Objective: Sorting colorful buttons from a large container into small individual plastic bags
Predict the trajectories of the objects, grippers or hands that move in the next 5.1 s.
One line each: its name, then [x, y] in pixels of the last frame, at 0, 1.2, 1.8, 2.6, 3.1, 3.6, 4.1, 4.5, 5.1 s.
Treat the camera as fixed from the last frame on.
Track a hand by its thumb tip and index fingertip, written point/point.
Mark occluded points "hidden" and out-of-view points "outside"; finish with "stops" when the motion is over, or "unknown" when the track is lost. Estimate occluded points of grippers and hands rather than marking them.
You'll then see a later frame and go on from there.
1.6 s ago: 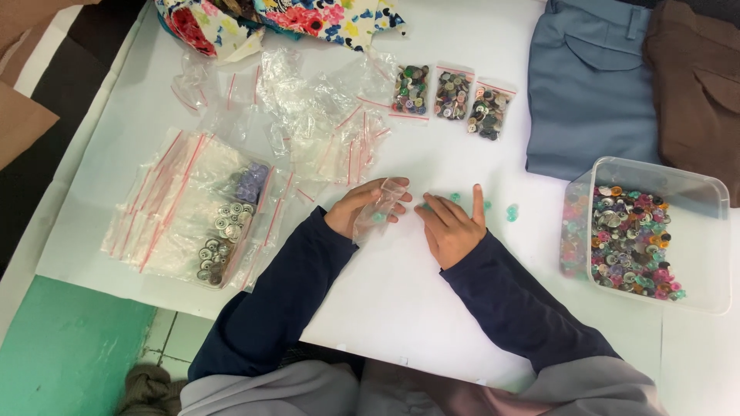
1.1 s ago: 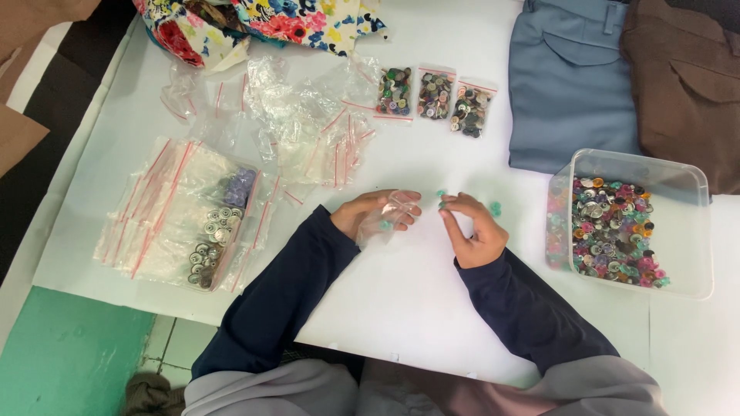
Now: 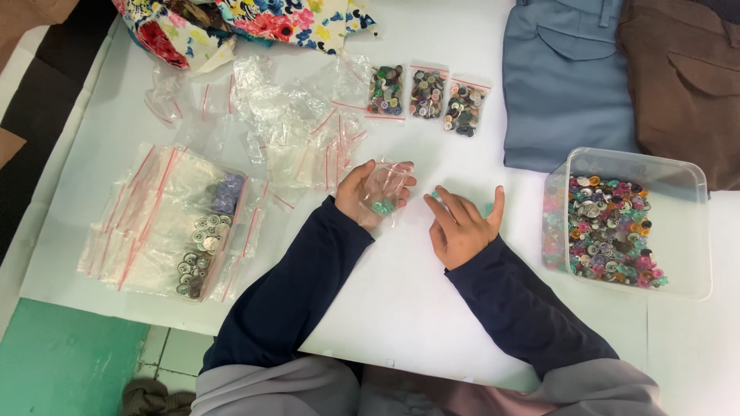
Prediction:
small clear zip bag with teal buttons: [384, 191] [401, 225] [402, 226] [403, 222] [410, 225] [413, 216] [413, 216] [414, 221] [416, 225]
teal button: [435, 195] [434, 210] hidden hidden hidden hidden hidden hidden hidden
teal button: hidden hidden hidden [456, 216] [456, 217] [476, 210] [433, 188] [423, 204] hidden
left hand: [373, 161]/[408, 167] [415, 215]/[435, 209] [408, 208]/[433, 203] [408, 205]/[435, 203] [410, 207]/[437, 205] [379, 194]/[431, 181] [394, 206]/[428, 186] [411, 208]/[435, 193] [410, 210]/[443, 201]
right hand: [444, 213]/[428, 200] [436, 214]/[437, 207] [462, 211]/[445, 203] [459, 215]/[460, 210] [454, 218]/[457, 215] [471, 212]/[476, 202] [428, 191]/[430, 182] [427, 204]/[423, 198] [461, 198]/[438, 189]

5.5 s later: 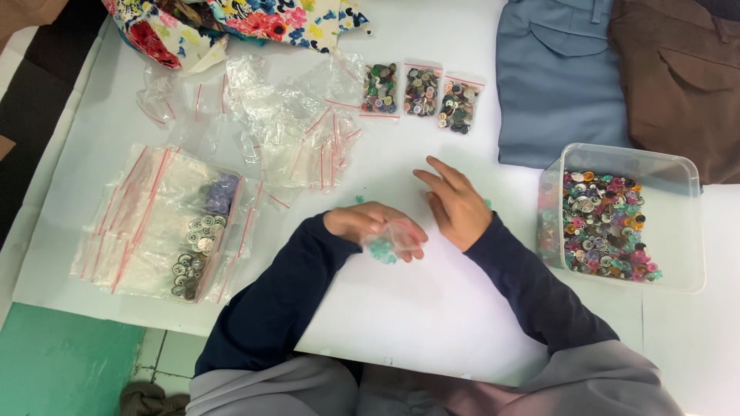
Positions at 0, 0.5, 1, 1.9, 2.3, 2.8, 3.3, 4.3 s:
small clear zip bag with teal buttons: [388, 242] [353, 183] [374, 193] [404, 233] [402, 224] stops
left hand: [376, 231]/[424, 239] [318, 158]/[368, 142] [343, 163]/[389, 160] [414, 209]/[432, 208] [400, 201]/[429, 199] stops
right hand: [430, 194]/[415, 171] [389, 226]/[383, 196] [393, 208]/[388, 198] [444, 201]/[435, 198] [453, 206]/[456, 187] [472, 221]/[486, 190] [478, 221]/[477, 203] [473, 219]/[468, 210]

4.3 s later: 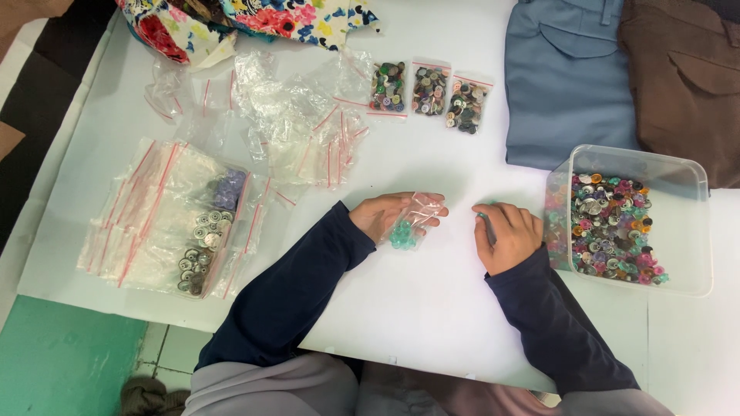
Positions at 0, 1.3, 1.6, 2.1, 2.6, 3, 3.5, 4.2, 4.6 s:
small clear zip bag with teal buttons: [412, 222] [414, 236] [412, 212] [408, 205] [423, 241] [414, 212] [426, 193] [432, 209] [441, 201]
teal button: [495, 202] [495, 202] [495, 202] [471, 214] [448, 225] hidden hidden hidden hidden
left hand: [411, 201]/[439, 200] [420, 217]/[442, 213] [407, 190]/[434, 183] [392, 181]/[427, 174] [433, 231]/[453, 216] [407, 198]/[434, 180] [424, 216]/[420, 183] [424, 216]/[420, 207] [427, 221]/[422, 210]
right hand: [481, 219]/[476, 210] [450, 226]/[438, 218] [452, 225]/[457, 196] [490, 210]/[476, 199] [450, 229]/[456, 216] [441, 231]/[460, 191] [429, 202]/[427, 202] [433, 215]/[433, 203] [440, 216]/[441, 207]

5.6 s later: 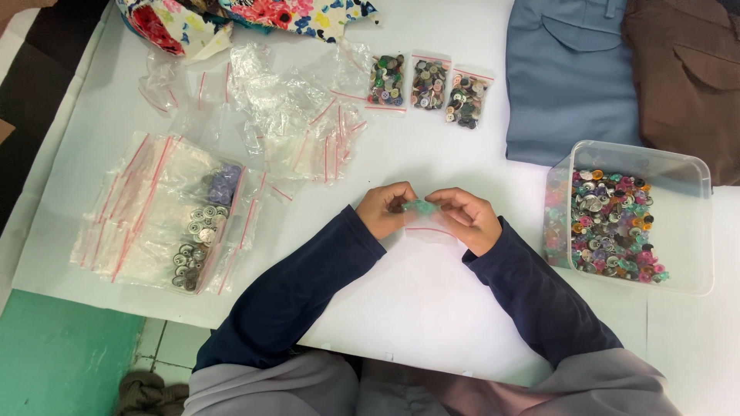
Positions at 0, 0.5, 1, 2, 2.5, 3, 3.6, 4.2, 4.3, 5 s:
small clear zip bag with teal buttons: [425, 218] [431, 195] [438, 193] [446, 182] [445, 185] [449, 196] [440, 204] [441, 198] [441, 197] [440, 206]
left hand: [421, 213]/[417, 207] [424, 211]/[416, 208] [426, 211]/[419, 205] [419, 211]/[422, 193] [422, 211]/[424, 194] [425, 216]/[427, 201] [430, 219]/[427, 210] [433, 224]/[427, 208] [431, 223]/[425, 213] [433, 229]/[425, 219]
right hand: [436, 216]/[428, 197] [442, 207]/[440, 195] [445, 208]/[452, 192] [448, 206]/[452, 187] [448, 206]/[450, 190] [450, 204]/[450, 195] [441, 212]/[442, 203] [442, 212]/[443, 203] [440, 213]/[440, 205] [431, 220]/[430, 212]

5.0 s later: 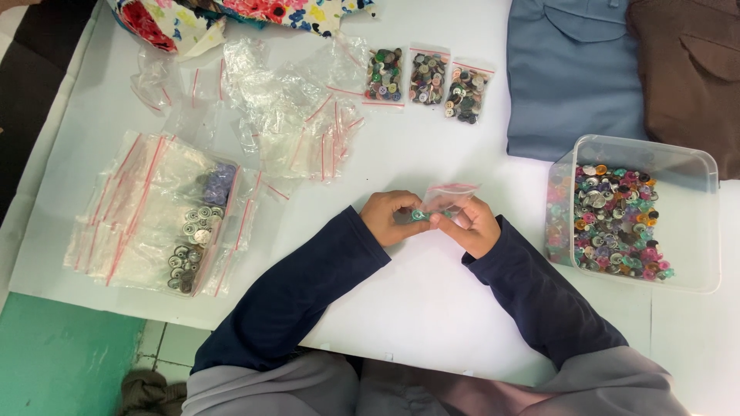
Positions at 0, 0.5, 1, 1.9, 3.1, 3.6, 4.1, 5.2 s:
small clear zip bag with teal buttons: [439, 202] [445, 206] [436, 190] [439, 193] [442, 194] [441, 192] [430, 194] [244, 288]
left hand: [432, 226]/[424, 215] [434, 226]/[424, 215] [433, 223]/[426, 200] [434, 221]/[427, 204] [433, 219]/[425, 208] [429, 213]/[424, 210] [426, 210]/[422, 194] [246, 269]/[248, 259]
right hand: [430, 217]/[429, 209] [436, 212]/[439, 202] [443, 202]/[446, 195] [439, 202]/[444, 194] [444, 203]/[456, 194] [444, 200]/[456, 191] [433, 201]/[445, 185] [262, 250]/[261, 254]

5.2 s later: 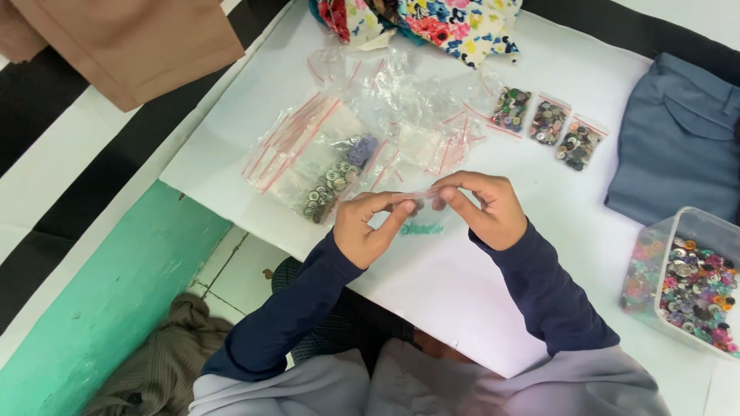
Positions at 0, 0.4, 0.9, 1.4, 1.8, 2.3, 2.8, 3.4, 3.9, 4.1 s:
small clear zip bag with teal buttons: [420, 214] [359, 185] [331, 152] [336, 157] [326, 156] [333, 161] [337, 164] [333, 165] stops
left hand: [412, 205]/[416, 198] [334, 168]/[338, 171] [310, 139]/[311, 156] [312, 148]/[318, 164] [296, 142]/[295, 154] [335, 175]/[325, 163] [344, 185]/[342, 177] [337, 184]/[337, 183] [393, 216]/[392, 209] [422, 237]/[419, 224]
right hand: [441, 191]/[430, 196] [360, 154]/[360, 164] [332, 120]/[332, 128] [330, 121]/[333, 129] [335, 131]/[335, 118] [349, 173]/[345, 156] [356, 184]/[354, 162] [349, 182]/[351, 180] [400, 185]/[394, 182] [434, 211]/[429, 208]

